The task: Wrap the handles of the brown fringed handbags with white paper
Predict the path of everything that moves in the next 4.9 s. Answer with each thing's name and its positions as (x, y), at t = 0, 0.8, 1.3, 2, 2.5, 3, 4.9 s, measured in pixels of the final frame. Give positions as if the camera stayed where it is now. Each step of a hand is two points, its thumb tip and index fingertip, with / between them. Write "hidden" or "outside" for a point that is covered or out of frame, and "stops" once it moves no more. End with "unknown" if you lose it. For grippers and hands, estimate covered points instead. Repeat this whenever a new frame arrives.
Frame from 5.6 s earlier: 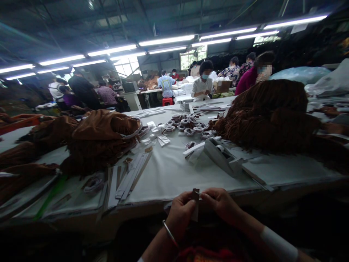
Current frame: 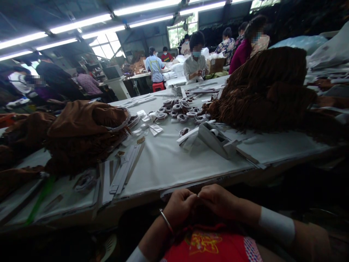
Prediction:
small folded paper piece: hidden (200, 201) (196, 184) (196, 180) (201, 182) (201, 181) (193, 182)
left hand: (197, 195)/(197, 206) (199, 201)/(198, 210) (193, 187)/(194, 182) (198, 183)/(199, 194) (203, 188)/(201, 198) (200, 186)/(199, 196) (196, 184)/(196, 191)
right hand: (200, 202)/(202, 207) (200, 204)/(206, 215) (199, 187)/(200, 194) (198, 185)/(195, 190) unknown

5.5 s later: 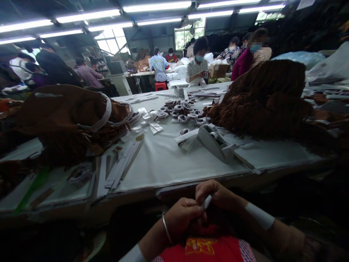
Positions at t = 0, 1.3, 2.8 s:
small folded paper piece: (207, 202) (194, 196) (197, 204)
left hand: (205, 207)/(205, 221) (198, 196)/(194, 207) (192, 214)/(197, 223)
right hand: (200, 203)/(198, 203) (198, 199)/(197, 205) (195, 213)/(197, 214)

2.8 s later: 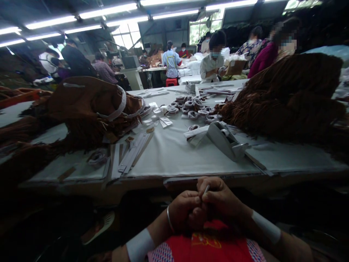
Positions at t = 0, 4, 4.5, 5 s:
brown fringed handbag with hoop handle: (85, 100) (61, 87) (103, 135) (170, 210)
left hand: (200, 199)/(203, 209) (51, 58)/(56, 62) unknown

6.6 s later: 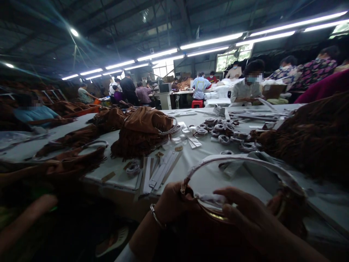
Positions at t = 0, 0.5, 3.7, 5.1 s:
brown fringed handbag with hoop handle: (234, 229) (240, 244) (218, 200) (214, 248)
coiled white paper strip: (226, 154) (226, 154) (200, 159) (220, 194)
left hand: (200, 209)/(191, 198) (201, 218)/(194, 209) (210, 203)/(208, 197) (210, 191)/(202, 197)
right hand: (227, 202)/(220, 192) (195, 208)/(197, 210) (203, 168)/(201, 166) (222, 216)/(215, 198)

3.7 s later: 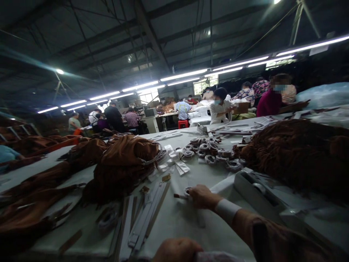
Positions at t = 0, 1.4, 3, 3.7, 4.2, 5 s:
brown fringed handbag with hoop handle: (213, 258) outside outside outside outside outside
coiled white paper strip: (188, 192) (204, 257) outside (205, 244) (211, 237) (213, 248)
flat cardboard-backed paper strip: hidden hidden (194, 207) (235, 211) outside outside
left hand: outside/(201, 254) (197, 253)/outside outside (198, 230)/(197, 233) (200, 218)/(201, 220) (202, 234)/(195, 216)
right hand: (193, 203)/(192, 200) outside/(207, 258) (201, 218)/(205, 218) (242, 241)/(232, 247) outside outside

